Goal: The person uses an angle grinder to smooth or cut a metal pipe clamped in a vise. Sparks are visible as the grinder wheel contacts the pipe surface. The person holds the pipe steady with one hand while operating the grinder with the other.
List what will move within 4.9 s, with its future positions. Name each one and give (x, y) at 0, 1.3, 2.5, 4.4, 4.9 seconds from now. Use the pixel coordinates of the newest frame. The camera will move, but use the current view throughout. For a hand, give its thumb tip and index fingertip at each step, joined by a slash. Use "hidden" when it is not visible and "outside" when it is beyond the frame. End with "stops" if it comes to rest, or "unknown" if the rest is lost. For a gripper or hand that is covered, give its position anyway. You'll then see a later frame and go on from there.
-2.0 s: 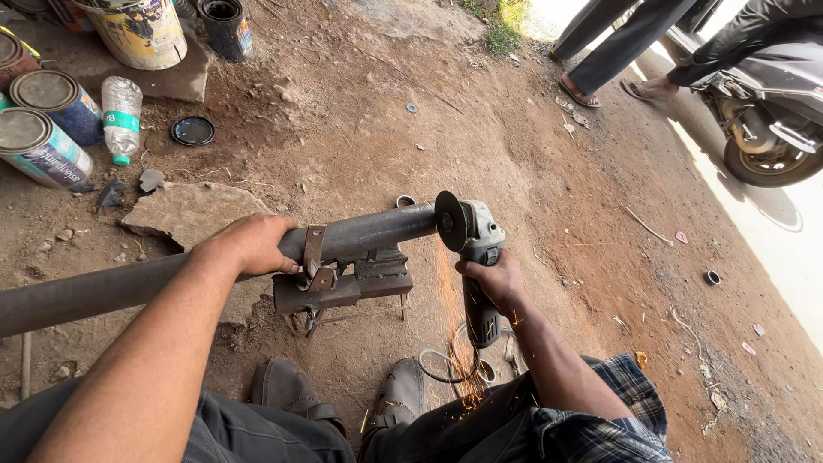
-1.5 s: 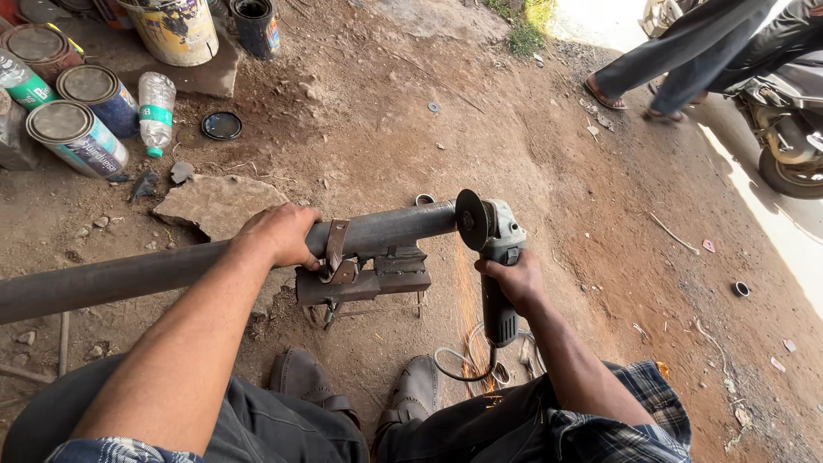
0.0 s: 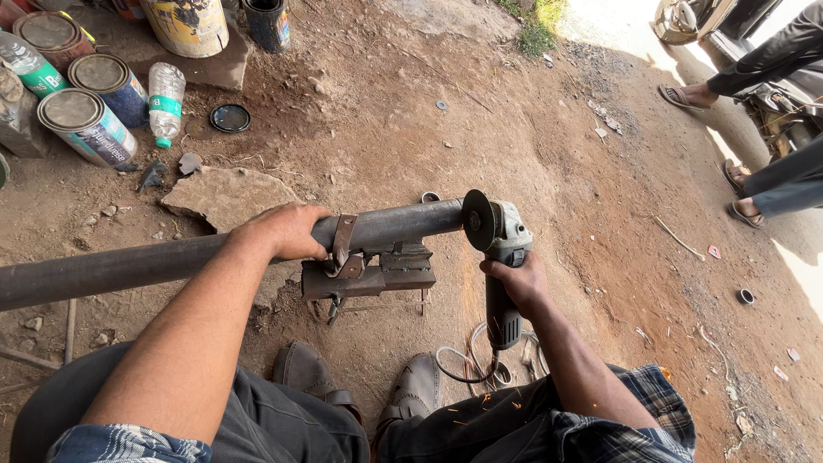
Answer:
angle grinder: (503, 264) (513, 258) (542, 241) hidden hidden
long dark metal pipe: (199, 256) (205, 262) (207, 226) stops
left hand: (324, 264)/(330, 216) (321, 265)/(328, 225) (550, 283)/(528, 296) unknown
right hand: (484, 270)/(493, 263) (493, 257)/(498, 254) (579, 224)/(530, 231) unknown

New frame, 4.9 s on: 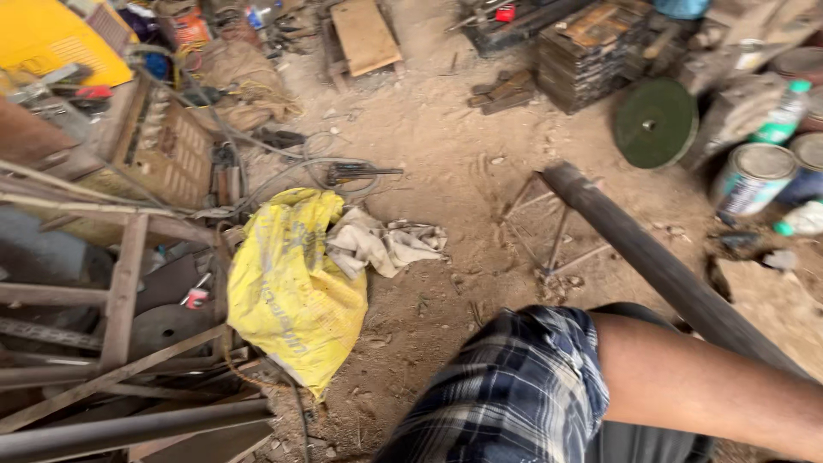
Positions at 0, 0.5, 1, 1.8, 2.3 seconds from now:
long dark metal pipe: (669, 279) (669, 279) (669, 279) (669, 279) (696, 347)

